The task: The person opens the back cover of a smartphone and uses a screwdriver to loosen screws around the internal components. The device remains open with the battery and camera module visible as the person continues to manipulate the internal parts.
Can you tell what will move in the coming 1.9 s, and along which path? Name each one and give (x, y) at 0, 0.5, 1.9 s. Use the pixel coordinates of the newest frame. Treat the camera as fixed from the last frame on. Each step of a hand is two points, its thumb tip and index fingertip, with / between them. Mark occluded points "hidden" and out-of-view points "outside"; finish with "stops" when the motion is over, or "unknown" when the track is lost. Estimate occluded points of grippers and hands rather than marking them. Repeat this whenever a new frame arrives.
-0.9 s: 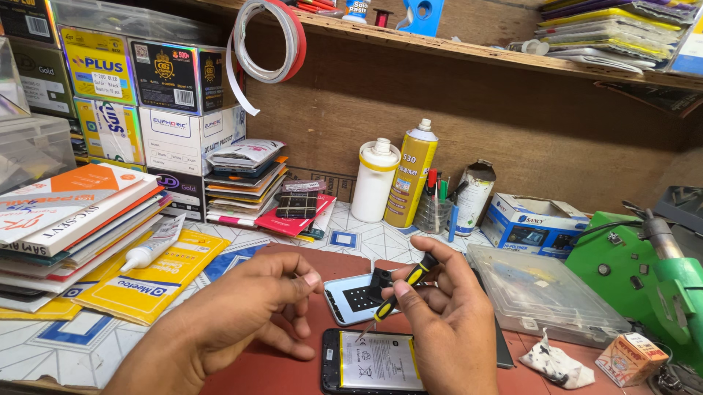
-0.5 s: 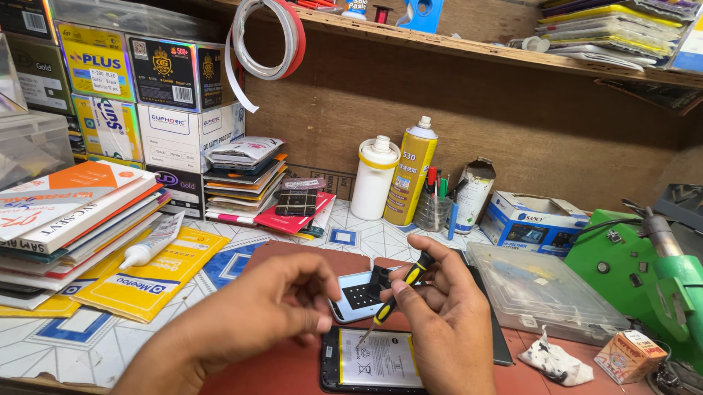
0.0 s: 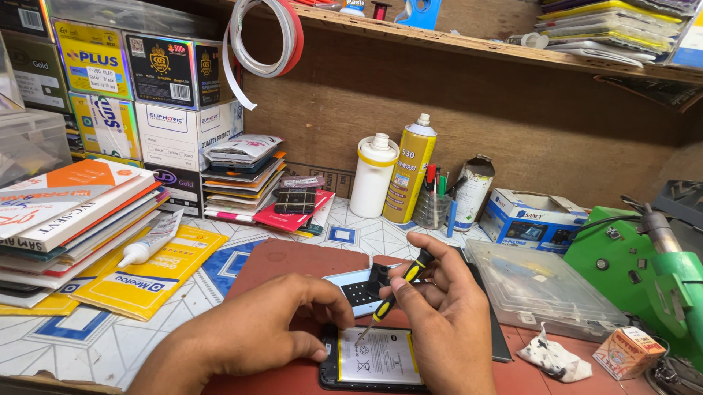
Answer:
yellow and black screwdriver: (395, 294) (394, 293) (338, 287)
left hand: (320, 362)/(349, 332) (326, 268)/(326, 287) (323, 301)/(328, 307)
right hand: (397, 281)/(411, 235) (396, 280)/(410, 234) (329, 295)/(348, 225)

